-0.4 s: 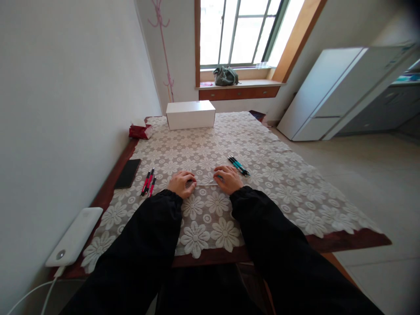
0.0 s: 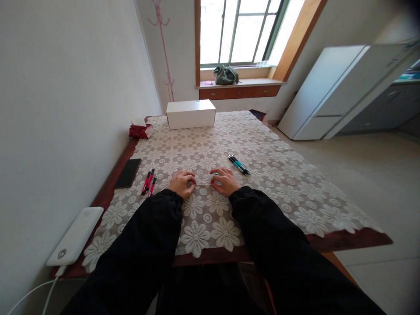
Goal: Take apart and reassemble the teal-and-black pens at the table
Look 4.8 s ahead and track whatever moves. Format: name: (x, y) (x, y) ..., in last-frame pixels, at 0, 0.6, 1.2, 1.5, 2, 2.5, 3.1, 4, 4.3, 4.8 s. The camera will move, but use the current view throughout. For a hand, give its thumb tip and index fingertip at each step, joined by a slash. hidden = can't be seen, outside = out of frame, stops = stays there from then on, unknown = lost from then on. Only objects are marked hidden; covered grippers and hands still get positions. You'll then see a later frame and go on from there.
left hand: (194, 186)/(195, 186) (185, 184)/(192, 178) (187, 178)/(191, 173) (186, 177)/(191, 178) (188, 181)/(191, 179) (191, 187)/(194, 183) (194, 185)/(195, 185) (196, 184)/(197, 185) (199, 185)/(199, 186) (190, 182)/(191, 180)
right hand: (212, 185)/(211, 185) (221, 177)/(218, 176) (222, 176)/(216, 178) (221, 175)/(216, 177) (220, 177)/(217, 176) (213, 182)/(212, 180) (213, 184)/(212, 185) (211, 183)/(211, 184) (210, 184)/(210, 185) (213, 181)/(213, 183)

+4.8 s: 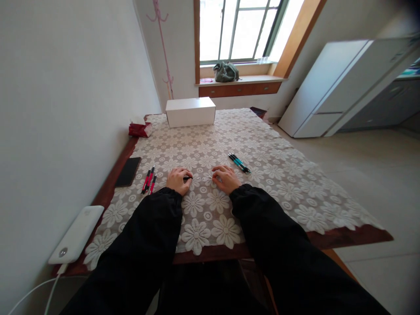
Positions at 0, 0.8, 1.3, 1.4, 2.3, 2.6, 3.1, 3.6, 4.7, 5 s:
teal pen barrel: hidden hidden hidden hidden hidden hidden hidden (221, 176) (210, 181) (210, 182)
black pen grip section: (187, 177) (193, 180) (197, 182) (196, 181) (195, 181) (193, 180) (192, 180) hidden (195, 182) (195, 183)
left hand: (190, 180)/(192, 178) (196, 182)/(198, 181) (200, 185)/(202, 183) (199, 184)/(201, 182) (198, 184)/(201, 183) (196, 182)/(198, 182) (194, 183)/(198, 181) (204, 188)/(205, 184) (202, 183)/(201, 182) (203, 184)/(203, 183)

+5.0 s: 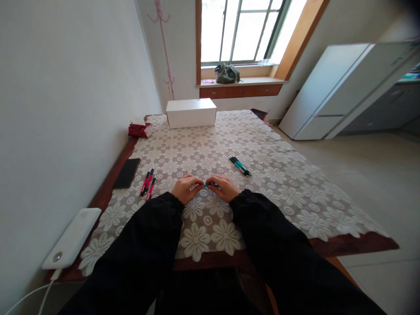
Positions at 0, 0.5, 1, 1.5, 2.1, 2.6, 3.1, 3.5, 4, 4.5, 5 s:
teal pen barrel: (211, 185) (217, 172) (220, 172) (217, 177) (216, 176) (215, 179) (212, 183) (210, 184) stops
left hand: (203, 187)/(203, 186) (193, 184)/(200, 179) (193, 183)/(197, 182) (194, 182)/(198, 180) (193, 181)/(198, 180) (196, 182)/(200, 181) (199, 185)/(203, 183) (201, 187)/(204, 185) stops
right hand: (208, 186)/(206, 187) (218, 172)/(218, 170) (218, 172)/(219, 164) (217, 176)/(211, 171) (219, 177)/(212, 168) (216, 180)/(209, 173) (212, 184)/(205, 179) (210, 186)/(206, 184) stops

